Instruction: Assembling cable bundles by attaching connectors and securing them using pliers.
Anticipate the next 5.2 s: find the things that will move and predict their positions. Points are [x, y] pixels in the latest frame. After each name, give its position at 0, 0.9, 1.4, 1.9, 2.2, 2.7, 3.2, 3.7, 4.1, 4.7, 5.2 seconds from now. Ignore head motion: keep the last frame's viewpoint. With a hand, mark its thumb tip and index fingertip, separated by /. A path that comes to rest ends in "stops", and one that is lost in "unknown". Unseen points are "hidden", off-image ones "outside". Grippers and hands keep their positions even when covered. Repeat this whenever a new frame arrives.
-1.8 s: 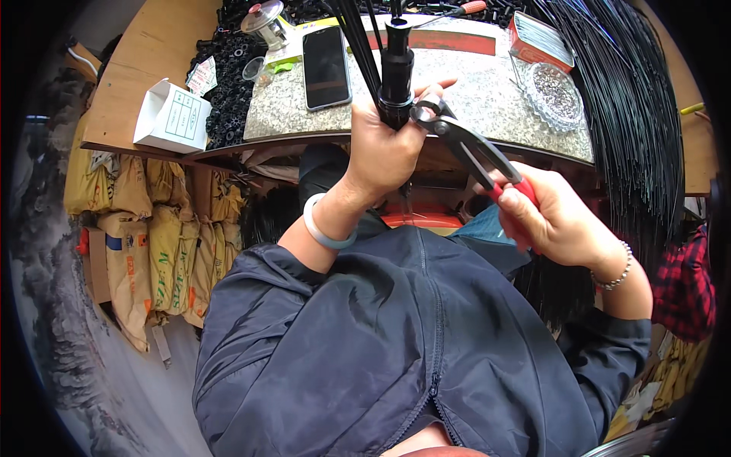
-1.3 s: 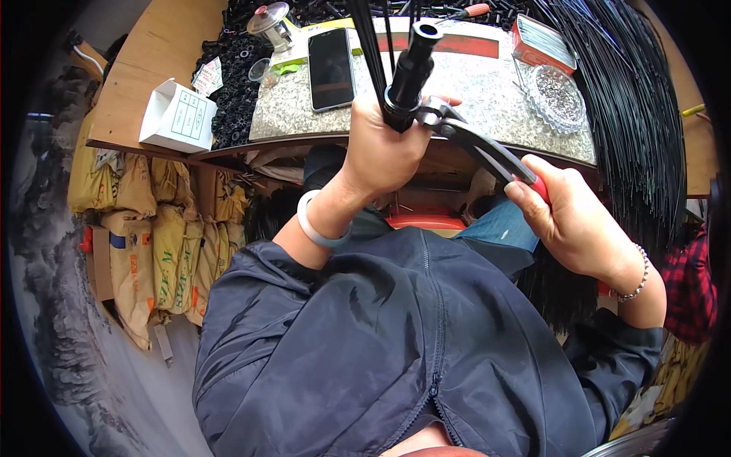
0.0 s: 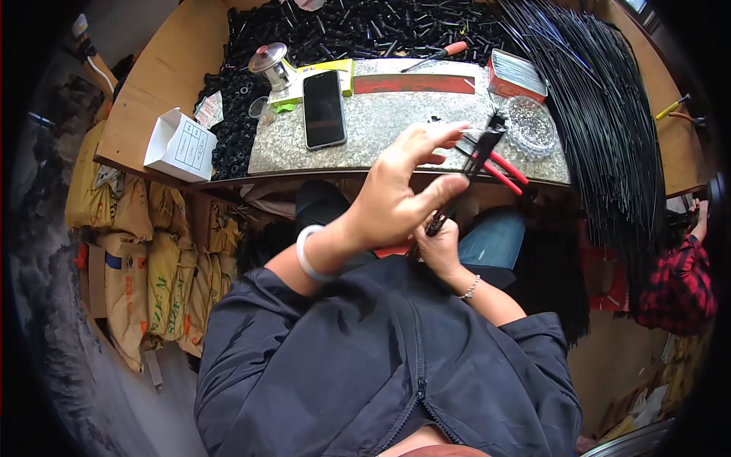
bundle of black ribs with connector: [461, 181] [473, 212] [472, 233] [488, 230] [480, 218] [468, 212] [453, 199] [458, 218] [453, 197] [456, 188] [459, 188]
round black plastic cap: hidden hidden hidden hidden hidden hidden hidden hidden hidden [209, 115] [491, 83]
left hand: [460, 180]/[465, 133] [454, 198]/[473, 185] [437, 230]/[452, 223] [428, 170]/[455, 142] [448, 175]/[461, 163] [443, 178]/[453, 161] [445, 177]/[456, 153] [267, 135]/[259, 125] [252, 120]/[244, 107] [220, 112]/[216, 104] [468, 73]/[493, 62]
right hand: [404, 220]/[416, 232] [531, 161]/[472, 155] [603, 202]/[525, 187] [595, 226]/[551, 180] [548, 204]/[493, 162] [523, 183]/[476, 146] [482, 168]/[464, 132] [564, 185]/[506, 133] [500, 169]/[513, 153] [463, 166]/[463, 159] [472, 167]/[459, 166]

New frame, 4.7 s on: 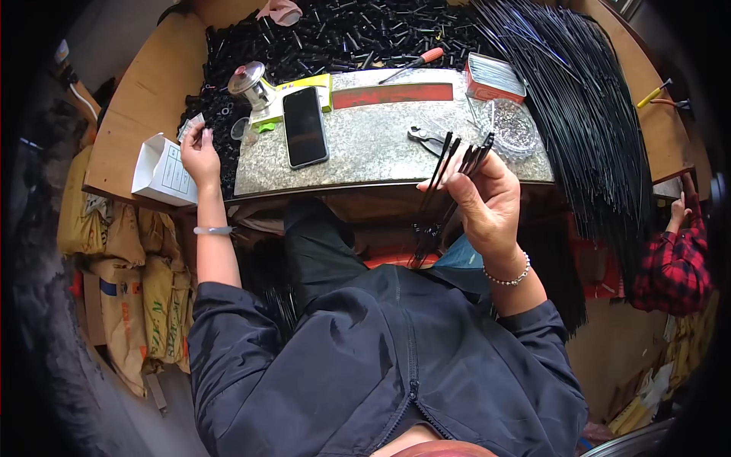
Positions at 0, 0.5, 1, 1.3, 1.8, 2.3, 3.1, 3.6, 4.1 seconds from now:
bundle of black ribs with connector: [443, 200] [446, 200] [450, 199] [451, 199] [452, 198] [454, 204] [438, 209] [431, 155] [397, 169]
round black plastic cap: [196, 134] [474, 97] [476, 124] [472, 132] [471, 150] [465, 156] [444, 141] [429, 123] [391, 150]
left hand: [207, 130]/[202, 122] [450, 89]/[475, 75] [450, 119]/[472, 100] [463, 155]/[474, 115] [454, 173]/[470, 140] [459, 178]/[459, 79] [449, 164]/[465, 129] [455, 150]/[465, 79] [440, 152]/[453, 168]
right hand: [449, 178]/[448, 171] [457, 179]/[445, 178] [450, 183]/[447, 168] [450, 183]/[448, 165] [471, 177]/[454, 172] [470, 187]/[446, 188] [468, 167]/[453, 165] [418, 172]/[412, 161] [407, 194]/[405, 163]

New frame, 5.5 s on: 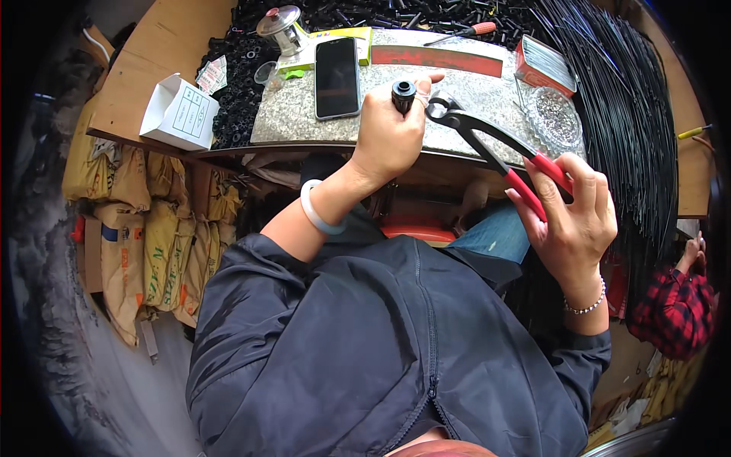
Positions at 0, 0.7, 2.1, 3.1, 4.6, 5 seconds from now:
red-handled pliers: [497, 151] [479, 178] [515, 138] [507, 156] [460, 264] [448, 268]
bundle of black ribs with connector: [403, 107] [418, 140] [409, 143] [452, 164] [446, 171] [448, 173]
round black plastic cap: [403, 90] [420, 123] [410, 127] [456, 149] [449, 154] [452, 157]
left hand: [428, 84]/[442, 83] [457, 114]/[468, 104] [447, 115]/[459, 107] [490, 140]/[499, 132] [490, 147]/[501, 133] [493, 153]/[502, 130]
right hand: [527, 192]/[536, 159] [506, 229]/[509, 184] [516, 164]/[530, 170] [532, 125]/[529, 112] [458, 179]/[473, 161] [464, 180]/[475, 161]

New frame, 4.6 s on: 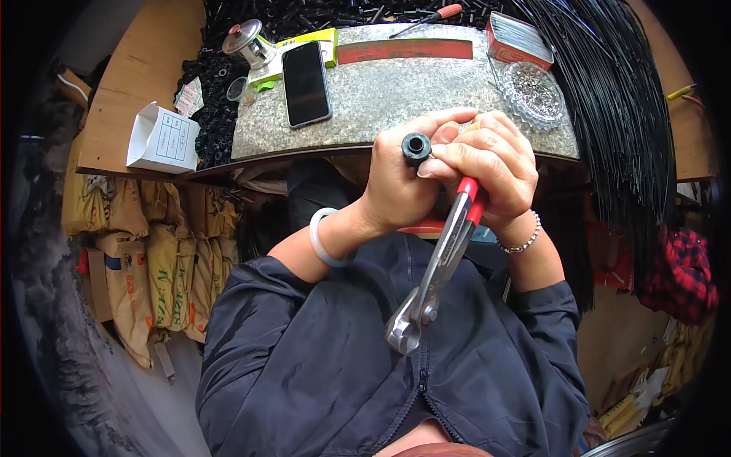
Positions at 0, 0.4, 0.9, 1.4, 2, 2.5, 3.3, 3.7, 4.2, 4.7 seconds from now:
red-handled pliers: [445, 257] [433, 262] [474, 111] [474, 154] [474, 147] [484, 107] [495, 105] [493, 110] [497, 124] [497, 124]
bundle of black ribs with connector: [415, 163] [418, 165] [372, 124] [385, 122] [379, 117] [409, 120] [255, 255] hidden hidden hidden
round black plastic cap: [416, 146] [420, 148] [362, 106] [383, 104] [377, 97] [418, 58] hidden hidden hidden hidden
left hand: [458, 132]/[470, 116] [461, 138]/[470, 113] [405, 88]/[424, 72] [420, 87]/[437, 74] [412, 77]/[431, 75] [440, 139]/[425, 114] [280, 296]/[255, 284] [288, 282]/[268, 265] [305, 209]/[297, 189] [316, 210]/[310, 190]
right hand: [426, 171]/[438, 150] [431, 171]/[437, 151] [487, 167]/[460, 133] [513, 191]/[498, 187] [502, 179]/[504, 176] [506, 140]/[509, 115] [510, 129]/[516, 109] [514, 131]/[524, 112] [626, 88]/[639, 83] [631, 77]/[646, 78]

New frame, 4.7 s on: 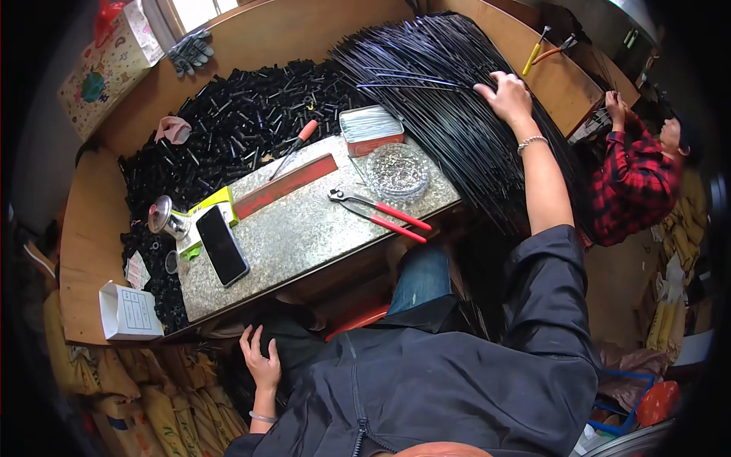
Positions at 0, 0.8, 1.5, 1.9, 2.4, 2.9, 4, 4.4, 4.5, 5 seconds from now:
bundle of thin black ribs: hidden hidden hidden [487, 59] [496, 48] [503, 23] [263, 202] [278, 210] [298, 182] [291, 228]
left hand: [272, 343]/[260, 328] [281, 338]/[270, 323] [281, 340]/[270, 325] [283, 338]/[273, 324] [286, 338]/[276, 323] [297, 334]/[287, 317] [268, 203]/[270, 160] [293, 213]/[299, 198] [316, 239]/[321, 230] [271, 202]/[270, 160]
right hand: [480, 86]/[494, 75] [498, 107]/[514, 104] [504, 94]/[509, 93] [496, 63]/[508, 68] [493, 49]/[502, 51] [497, 25]/[508, 27] [353, 242]/[324, 250] [384, 275]/[373, 293] [404, 270]/[396, 290] [354, 276]/[349, 274]

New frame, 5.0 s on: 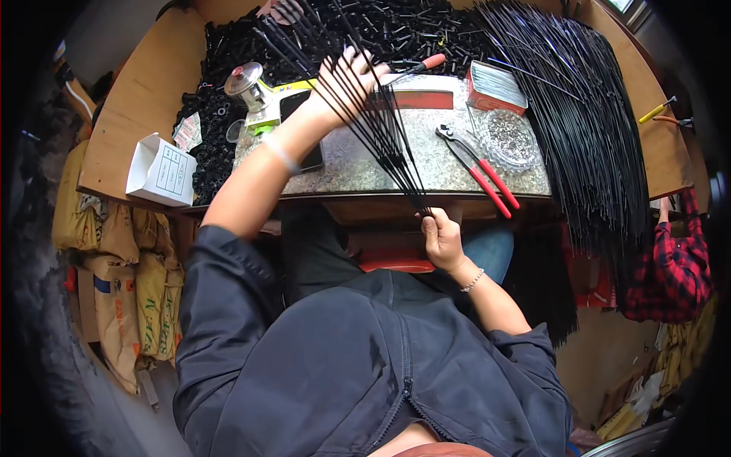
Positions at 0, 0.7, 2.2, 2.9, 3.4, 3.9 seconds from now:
bundle of thin black ribs: [383, 143] [398, 192] [398, 204] stops
thin silver wire: hidden hidden [499, 56] [462, 66] [437, 74] [403, 92]
left hand: [369, 110]/[388, 69] [394, 203]/[438, 197] stops
right hand: [425, 217]/[420, 214] [503, 94]/[506, 91] [500, 56]/[497, 58] [385, 114]/[393, 117] [435, 72]/[443, 75] [412, 90]/[413, 85]

